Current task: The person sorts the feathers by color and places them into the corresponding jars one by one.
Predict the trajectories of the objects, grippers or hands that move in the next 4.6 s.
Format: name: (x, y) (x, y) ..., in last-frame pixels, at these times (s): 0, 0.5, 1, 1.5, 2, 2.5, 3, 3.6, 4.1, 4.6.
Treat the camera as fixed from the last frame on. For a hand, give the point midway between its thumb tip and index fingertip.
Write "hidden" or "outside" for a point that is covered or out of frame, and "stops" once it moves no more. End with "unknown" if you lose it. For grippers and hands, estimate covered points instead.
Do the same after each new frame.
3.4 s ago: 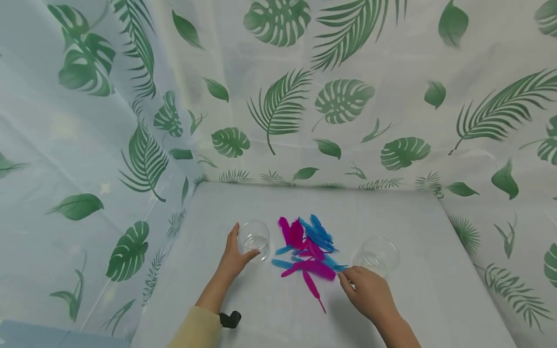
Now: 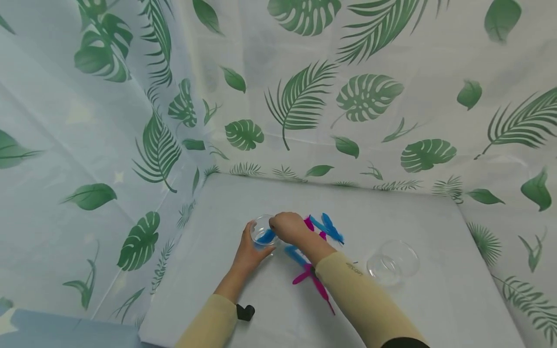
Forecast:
blue feather: (328, 222) (328, 222) (328, 222) (328, 222) (331, 224) (333, 215) (298, 200) (269, 228) (267, 236) (266, 240)
right hand: (282, 230) (282, 228) (344, 218) (350, 238) (353, 238) (351, 228) (324, 210) (295, 228) (285, 232) (284, 232)

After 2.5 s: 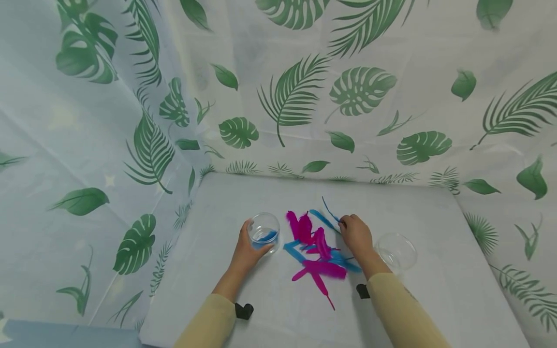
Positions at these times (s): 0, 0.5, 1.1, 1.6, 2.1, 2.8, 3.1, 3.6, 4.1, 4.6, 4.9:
blue feather: (330, 211) (294, 197) (265, 227) (264, 234) (263, 238) (267, 234) stops
right hand: (349, 223) (321, 206) (292, 225) (283, 230) (281, 229) (332, 207) (349, 224) (353, 233) (351, 233) (351, 228) (346, 211)

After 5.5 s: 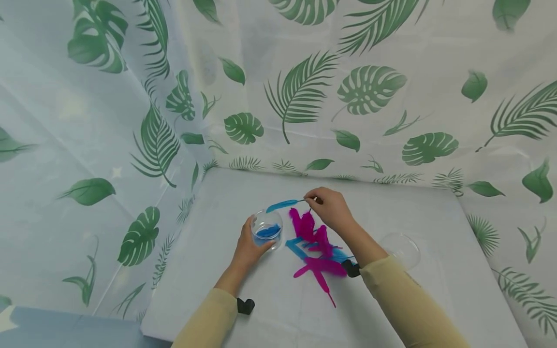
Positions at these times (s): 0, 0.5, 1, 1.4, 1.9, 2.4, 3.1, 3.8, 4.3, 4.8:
blue feather: (283, 204) (267, 224) (267, 231) (266, 232) (269, 230) (269, 230) (269, 230) (269, 230) (269, 230) hidden
blue feather: (339, 253) (339, 253) (339, 253) (339, 253) (339, 253) (339, 253) (340, 253) (354, 235) (316, 205) (272, 221)
right hand: (315, 201) (289, 218) (281, 226) (282, 225) (328, 205) (354, 250) (358, 254) (383, 231) (348, 203) (298, 213)

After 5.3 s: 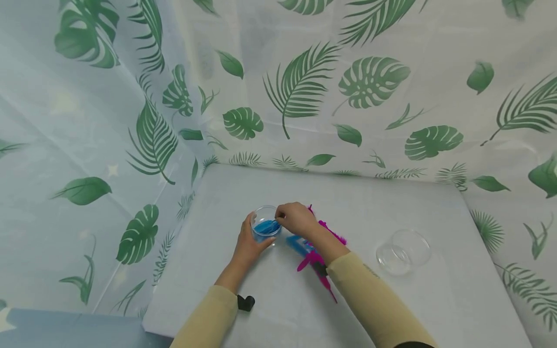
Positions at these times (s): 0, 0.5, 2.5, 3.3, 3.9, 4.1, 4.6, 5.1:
blue feather: (341, 249) (341, 249) (341, 249) (341, 250) (334, 220) (318, 205) (269, 217) (265, 229)
right hand: (286, 219) (282, 224) (374, 284) (367, 256) (364, 226) (348, 210) (293, 213) (279, 221)

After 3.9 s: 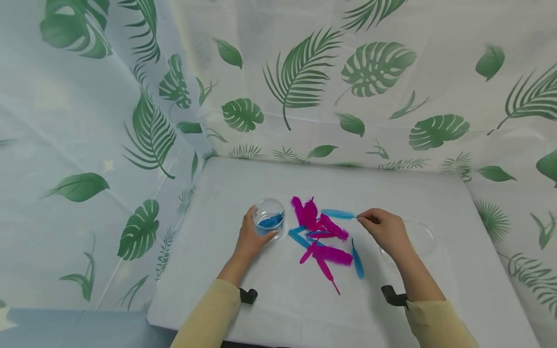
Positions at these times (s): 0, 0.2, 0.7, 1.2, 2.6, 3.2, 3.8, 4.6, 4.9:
blue feather: (338, 214) (321, 199) (271, 211) (267, 223) (272, 220) stops
blue feather: (358, 263) (358, 263) (358, 263) (358, 263) (358, 263) hidden hidden (338, 216) (309, 198)
right hand: (367, 219) (351, 203) (295, 207) (281, 215) (363, 242) (367, 241) (367, 243) (362, 198) (338, 183)

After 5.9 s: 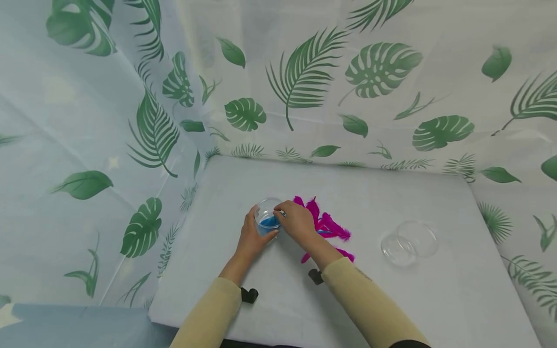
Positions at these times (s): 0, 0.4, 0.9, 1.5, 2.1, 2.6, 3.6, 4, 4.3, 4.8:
blue feather: (321, 233) (321, 233) (321, 233) (321, 233) (326, 236) (328, 235) (328, 233) (332, 235) (332, 237) (330, 200)
right hand: (286, 211) (326, 205) (347, 237) (349, 238) (353, 242) (353, 241) (355, 242) (358, 242) (359, 236) (358, 201)

